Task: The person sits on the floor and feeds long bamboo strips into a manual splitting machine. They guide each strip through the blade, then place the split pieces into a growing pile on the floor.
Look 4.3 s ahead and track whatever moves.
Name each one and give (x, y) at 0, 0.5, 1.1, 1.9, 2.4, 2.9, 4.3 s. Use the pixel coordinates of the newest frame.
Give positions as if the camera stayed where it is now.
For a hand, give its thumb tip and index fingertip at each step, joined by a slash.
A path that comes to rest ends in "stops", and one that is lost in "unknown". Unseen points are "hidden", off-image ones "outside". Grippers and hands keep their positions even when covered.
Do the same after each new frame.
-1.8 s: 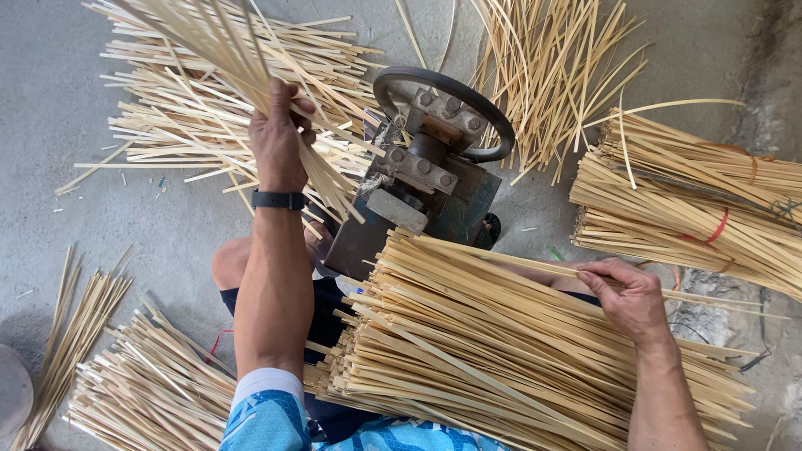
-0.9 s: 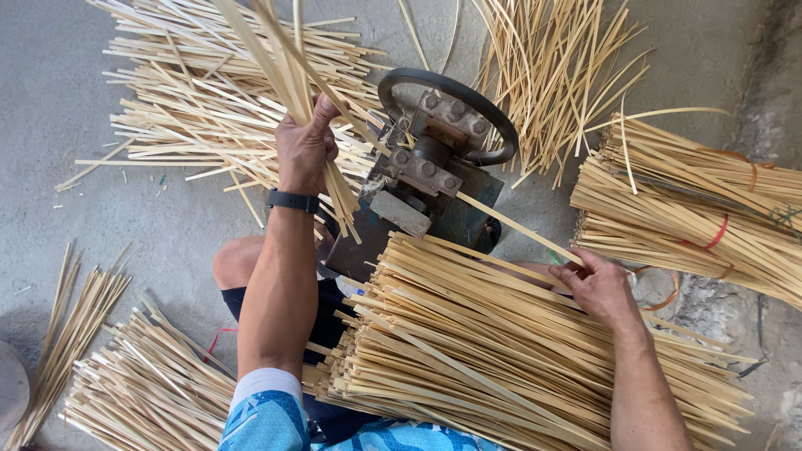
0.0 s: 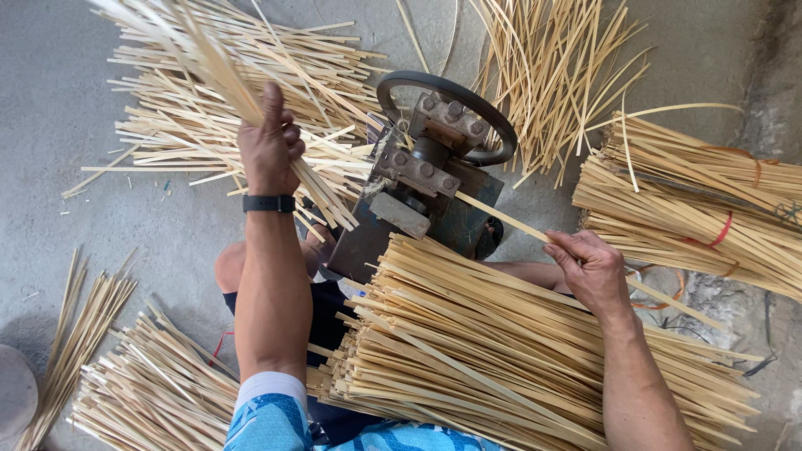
bunch of split bamboo strips: (244, 100) (279, 97) (279, 100) (295, 102) (270, 94) (278, 99) (299, 102)
long bamboo strip: (558, 244) (339, 109) hidden hidden hidden hidden hidden
long bamboo strip: hidden hidden (601, 292) (461, 198) hidden hidden hidden
long bamboo strip: hidden hidden hidden hidden (623, 276) (589, 263) hidden
left hand: (270, 88)/(275, 108) (312, 93)/(314, 101) (310, 92)/(313, 103) (325, 99)/(332, 112) (291, 90)/(306, 100) (312, 96)/(317, 97) (336, 104)/(334, 104)
right hand: (548, 249)/(551, 234) (548, 300)/(551, 291) (575, 289)/(575, 278) (552, 270)/(559, 253) (591, 268)/(592, 259) (563, 254)/(563, 247) (553, 254)/(555, 237)

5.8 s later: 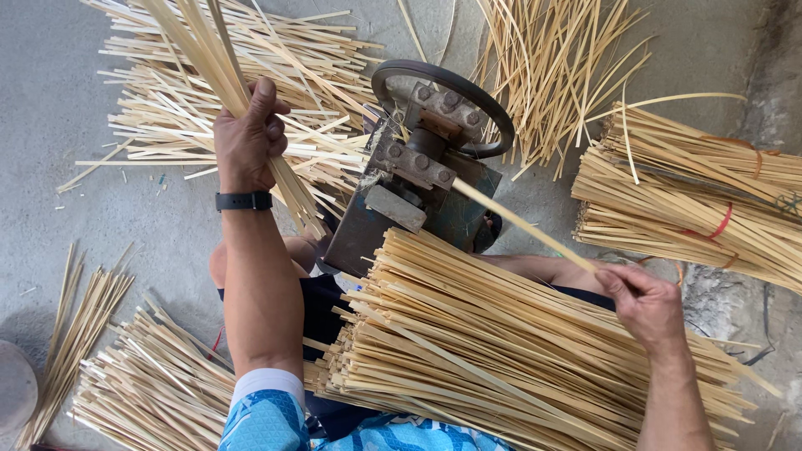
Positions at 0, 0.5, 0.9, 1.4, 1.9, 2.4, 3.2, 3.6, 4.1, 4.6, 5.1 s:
bunch of split bamboo strips: (233, 90) (272, 93) (276, 93) (278, 94) (277, 94) (281, 94) stops
long bamboo strip: (608, 276) (511, 219) hidden hidden hidden hidden hidden hidden hidden hidden hidden
long bamboo strip: hidden hidden hidden (597, 304) (605, 289) (541, 227) hidden hidden hidden hidden hidden
long bamboo strip: hidden hidden hidden hidden hidden hidden (610, 269) (463, 196) hidden hidden hidden
long bamboo strip: hidden hidden hidden hidden hidden hidden hidden hidden hidden (578, 288) (610, 272)
left hand: (265, 82)/(268, 86) (308, 93)/(308, 95) (312, 89)/(312, 94) (314, 91)/(314, 96) (314, 91)/(313, 94) (314, 92)/(315, 97) (316, 95)/(314, 97) stops
right hand: (598, 278)/(597, 270) (551, 243)/(552, 233) (529, 292)/(525, 285) (553, 291)/(551, 281) (587, 294)/(588, 284) (521, 240)/(523, 222) (558, 252)/(560, 242) (506, 252)/(509, 241) (527, 305)/(524, 295) (540, 277)/(539, 264) (570, 253)/(570, 246)

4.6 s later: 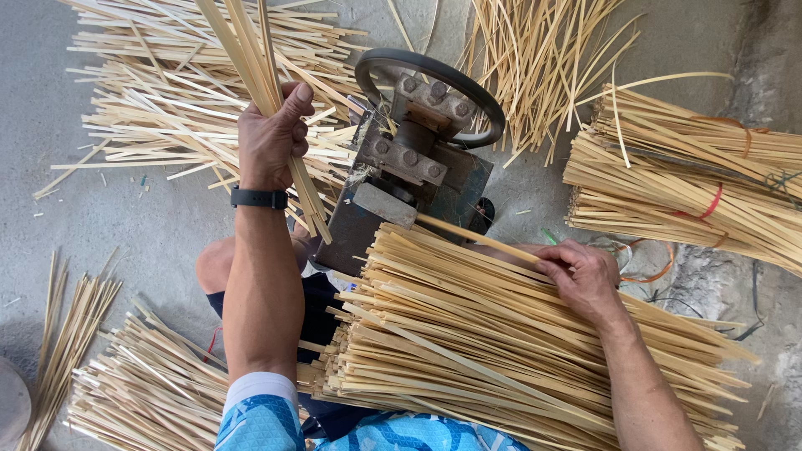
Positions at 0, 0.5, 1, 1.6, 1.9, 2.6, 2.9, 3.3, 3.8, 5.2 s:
bunch of split bamboo strips: (264, 90) (264, 92) (267, 93) (220, 88) (215, 85) (254, 82) (241, 81) (195, 87) (282, 94) (156, 112)
long bamboo strip: (576, 276) (608, 258) (408, 165) hidden hidden hidden hidden hidden hidden hidden
long bamboo strip: hidden hidden hidden (591, 256) (593, 249) (289, 102) hidden hidden hidden hidden
long bamboo strip: hidden hidden hidden hidden hidden hidden (586, 268) (623, 253) (488, 198) hidden
left hand: (306, 88)/(303, 89) (303, 88)/(302, 91) (292, 83)/(301, 96) (241, 71)/(257, 91) (229, 71)/(252, 87) (288, 74)/(286, 86) (264, 69)/(280, 85) (222, 75)/(237, 95) (321, 105)/(314, 103) (209, 176)/(170, 166)
right hand: (538, 265)/(536, 252) (568, 240)/(568, 233) (528, 223)/(525, 214) (573, 255)/(572, 243) (538, 230)/(538, 218) (538, 277)/(537, 269) (567, 271)/(563, 263) (603, 242)/(606, 236) (534, 222)/(535, 215) outside

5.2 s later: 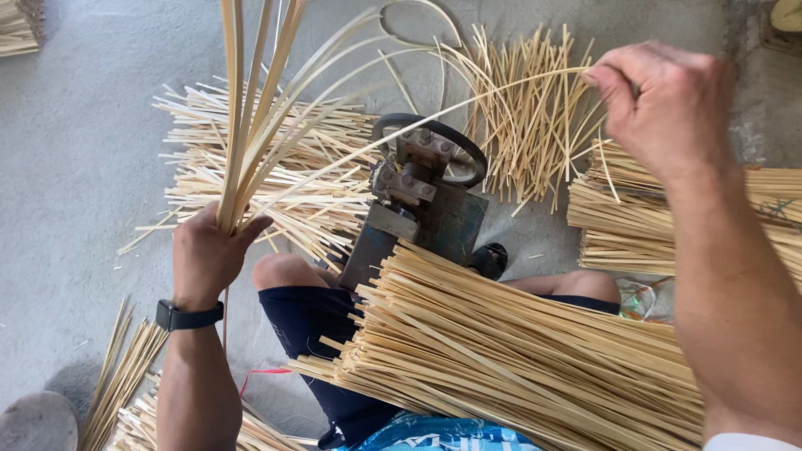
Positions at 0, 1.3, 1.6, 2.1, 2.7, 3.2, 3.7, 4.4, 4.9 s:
bunch of split bamboo strips: (241, 175) (271, 193) (234, 187) (167, 204) (319, 165) (243, 142) (226, 190) (242, 182) (270, 175)
thin curved bamboo strip: (420, 123) (473, 178) (522, 132) hidden hidden hidden hidden hidden hidden
long bamboo strip: hidden hidden hidden hidden hidden hidden hidden (565, 314) (592, 291)
left hand: (270, 220)/(243, 214) (278, 235)/(289, 239) (262, 215)/(280, 212) (230, 217)/(227, 203) (346, 169)/(350, 177) (280, 147)/(285, 156) (258, 203)/(263, 209) (274, 202)/(278, 205) (298, 197)/(304, 199)
right hand: (594, 63)/(600, 69) (648, 152)/(637, 194) (574, 170)/(552, 199) (525, 280)/(521, 276) (523, 302)/(520, 298) (525, 302)/(524, 298) (512, 306)/(511, 302) (530, 302)/(530, 295) (552, 281)/(551, 270)

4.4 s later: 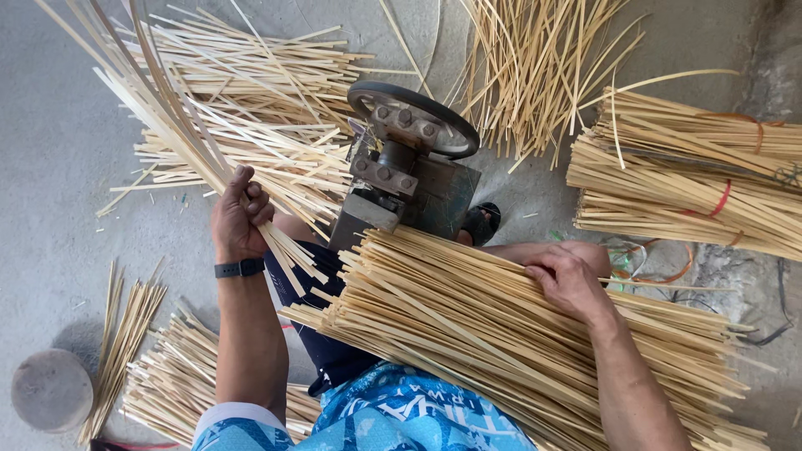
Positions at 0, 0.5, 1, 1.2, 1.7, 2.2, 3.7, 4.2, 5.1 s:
bunch of split bamboo strips: (200, 150) (230, 140) (232, 138) (227, 135) (242, 127) (232, 132) (244, 133) (264, 125) (256, 125)
long bamboo strip: (570, 277) (602, 252) (576, 233) (597, 253) (563, 244) hidden hidden hidden hidden
long bamboo strip: hidden hidden hidden hidden hidden hidden (595, 264) (574, 253) hidden
left hand: (242, 171)/(248, 173) (267, 163)/(276, 164) (265, 156)/(275, 159) (267, 155)/(269, 158) (284, 153)/(285, 156) (270, 153)/(275, 156) (285, 153)/(287, 157) (311, 140)/(310, 135) (300, 139)/(303, 139)
right hand: (533, 264)/(533, 257) (558, 241)/(558, 229) (549, 231)/(550, 221) (551, 238)/(553, 230) (513, 233)/(514, 220) (507, 263)/(502, 254) (557, 255)/(555, 248) (519, 235)/(519, 228) (523, 256)/(523, 247)

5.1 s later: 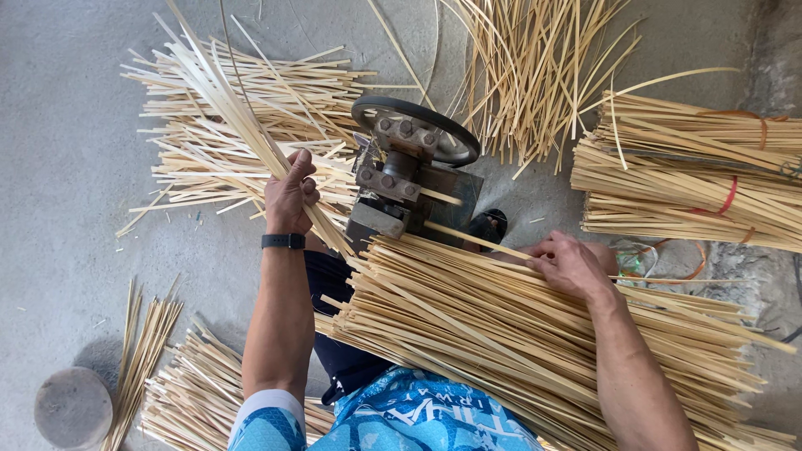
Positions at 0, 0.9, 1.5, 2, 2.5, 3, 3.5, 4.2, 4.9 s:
bunch of split bamboo strips: (261, 140) (259, 141) (265, 138) (265, 143) (267, 135) (285, 132) (214, 134) (288, 134) (217, 130)
long bamboo strip: (589, 277) (577, 242) (502, 208) hidden hidden hidden hidden hidden hidden
long bamboo strip: hidden hidden hidden (564, 264) (544, 232) (287, 133) hidden hidden hidden
long bamboo strip: hidden hidden hidden hidden hidden hidden (596, 259) (431, 194) hidden
left hand: (303, 152)/(306, 152) (305, 153)/(308, 152) (307, 152)/(308, 151) (303, 151)/(304, 149) (311, 149)/(311, 143) (317, 133)/(322, 139) (241, 132)/(260, 133) (317, 138)/(325, 147) (244, 126)/(258, 133)
right hand: (527, 258)/(526, 250) (515, 227)/(518, 219) (532, 220)/(537, 219) (537, 265)/(538, 263) (508, 223)/(509, 218) (517, 265)/(516, 257) (564, 250)/(566, 250) (521, 240)/(528, 226) (558, 267)/(558, 263)

